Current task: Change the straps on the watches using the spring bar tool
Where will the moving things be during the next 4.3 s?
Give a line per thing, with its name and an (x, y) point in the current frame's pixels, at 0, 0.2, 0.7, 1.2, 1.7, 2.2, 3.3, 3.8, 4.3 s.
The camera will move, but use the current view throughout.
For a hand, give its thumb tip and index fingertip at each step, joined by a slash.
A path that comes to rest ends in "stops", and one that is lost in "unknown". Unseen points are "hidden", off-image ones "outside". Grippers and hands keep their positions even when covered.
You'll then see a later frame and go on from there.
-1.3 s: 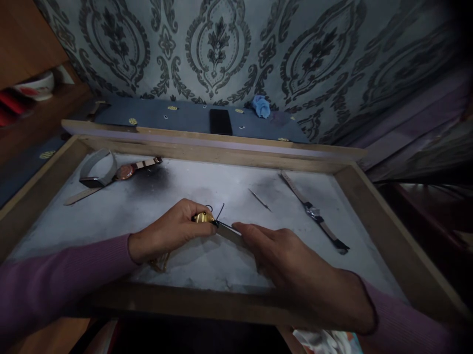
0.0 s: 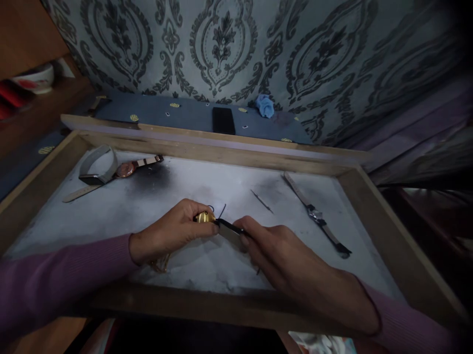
beige and black watch strap: (234, 239) (236, 240) (242, 246) (243, 247) (239, 246) (231, 240) (229, 242) (227, 239) (233, 236)
flat black blade tool: (233, 227) (233, 226) (241, 220) (231, 224) (231, 229) (225, 226) (222, 226) (220, 225) (233, 227)
right hand: (244, 239)/(236, 242) (244, 237)/(240, 245) (245, 220)/(242, 231) (247, 229)/(234, 232) (233, 260)/(230, 240) (242, 240)/(231, 238) (249, 237)/(228, 232) (247, 235)/(224, 229) (236, 237)/(229, 227)

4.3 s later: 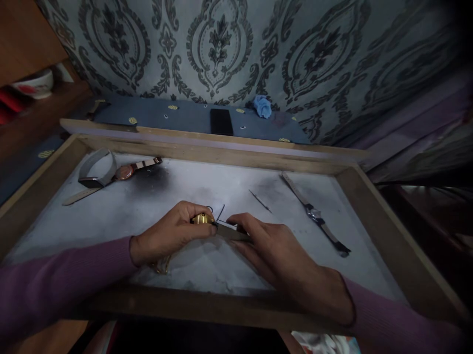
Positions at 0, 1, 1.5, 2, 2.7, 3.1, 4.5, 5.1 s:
gold watch case: (202, 219) (204, 221) (205, 222) (203, 220) (208, 226) (210, 229) (211, 235) (220, 231)
beige and black watch strap: (231, 236) hidden hidden (232, 233) (261, 254) (266, 263) (255, 261) (267, 262)
flat black blade tool: (231, 227) (221, 228) (221, 227) (227, 220) (237, 220) (240, 222) (237, 226) (244, 224)
left hand: (218, 231)/(213, 236) (218, 234)/(211, 236) (219, 233)/(214, 237) (218, 233)/(214, 237) (222, 238)/(214, 244) (226, 241)/(216, 245) (227, 248)/(226, 246) (237, 254)/(234, 251)
right hand: (234, 237)/(227, 228) (250, 232)/(226, 225) (250, 231)/(227, 225) (234, 235)/(233, 225) (220, 234)/(228, 242) (221, 238)/(235, 247) (223, 238)/(228, 244) (233, 246)/(233, 244)

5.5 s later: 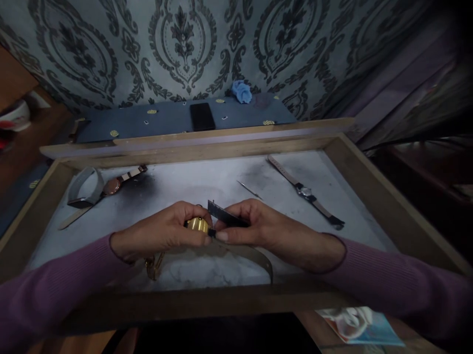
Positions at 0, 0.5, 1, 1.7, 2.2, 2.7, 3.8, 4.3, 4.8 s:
gold watch case: (197, 225) (197, 229) (198, 229) (199, 231) (200, 229) (201, 229) (197, 235) (196, 232) (196, 230)
left hand: (214, 243)/(218, 238) (213, 243)/(207, 240) (216, 242)/(207, 239) (218, 244)/(214, 238) (216, 239)/(213, 233) (219, 238)/(221, 231) (212, 251)/(203, 243) (213, 249)/(208, 245) (209, 246)/(209, 239)
right hand: (212, 237)/(214, 236) (213, 237)/(213, 236) (212, 238)/(215, 240) (210, 239)/(214, 243) (210, 237)/(216, 243) (210, 238)/(219, 245) (207, 241)/(210, 247) (209, 239)/(213, 246) (207, 236)/(210, 241)

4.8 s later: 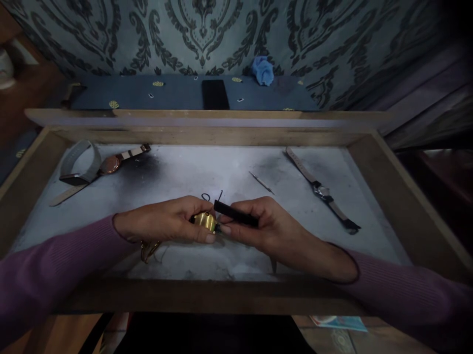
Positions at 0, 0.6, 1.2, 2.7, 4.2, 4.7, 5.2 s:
beige and black watch strap: (258, 250) (260, 249) (259, 246) (252, 249) (250, 241) stops
flat black blade tool: (236, 214) (237, 212) (240, 214) (235, 216) (241, 205) stops
left hand: (221, 241)/(218, 233) (220, 239)/(214, 231) (223, 234)/(218, 231) (220, 241)/(217, 242) (225, 225)/(217, 228) (226, 225)/(214, 225) (228, 227)/(209, 229)
right hand: (218, 230)/(220, 235) (220, 229)/(220, 233) (220, 226)/(237, 239) (220, 234)/(226, 242) (220, 221)/(225, 218) (220, 220)/(229, 223) (222, 219)/(225, 221)

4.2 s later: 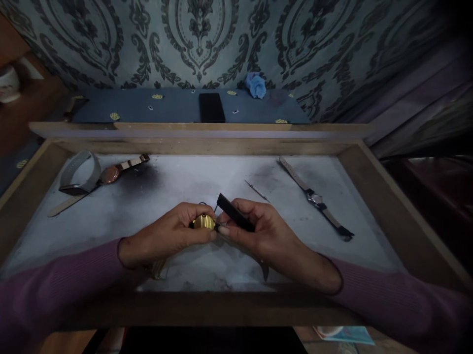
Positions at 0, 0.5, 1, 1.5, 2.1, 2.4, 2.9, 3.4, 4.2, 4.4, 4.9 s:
gold watch case: (204, 223) (205, 223) (205, 223) (205, 228) (203, 231) (200, 232) (200, 233) (199, 232) (198, 229) (199, 231) (199, 223)
left hand: (221, 235)/(214, 237) (222, 235)/(211, 235) (224, 236)/(206, 238) (225, 242)/(213, 245) (218, 248)/(208, 250) (216, 251)/(202, 251) (213, 252)/(193, 247) (211, 250)/(195, 247) (209, 246)/(200, 243) (201, 244)/(205, 238) (207, 231)/(197, 236)
right hand: (216, 230)/(222, 227) (216, 230)/(225, 232) (219, 228)/(222, 230) (217, 233)/(218, 233) (215, 237)/(218, 237) (213, 238)/(216, 237) (212, 237)/(213, 234) (213, 235)/(211, 232) (212, 233)/(212, 229) (213, 232)/(214, 228) (217, 224)/(217, 221)

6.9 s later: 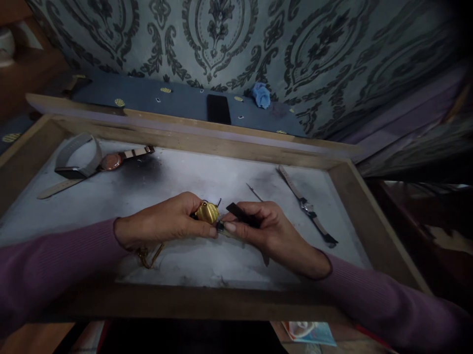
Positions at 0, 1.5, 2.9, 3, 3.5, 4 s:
gold watch case: (208, 212) (208, 205) (207, 212) (207, 211) (203, 203) (202, 200)
flat black blade tool: (242, 215) (237, 201) (238, 215) (239, 215) (241, 209) (234, 204)
left hand: (222, 234)/(211, 239) (220, 220)/(211, 227) (216, 233)/(213, 232) (216, 233)/(213, 234) (213, 222)/(203, 219) (216, 220)/(201, 219)

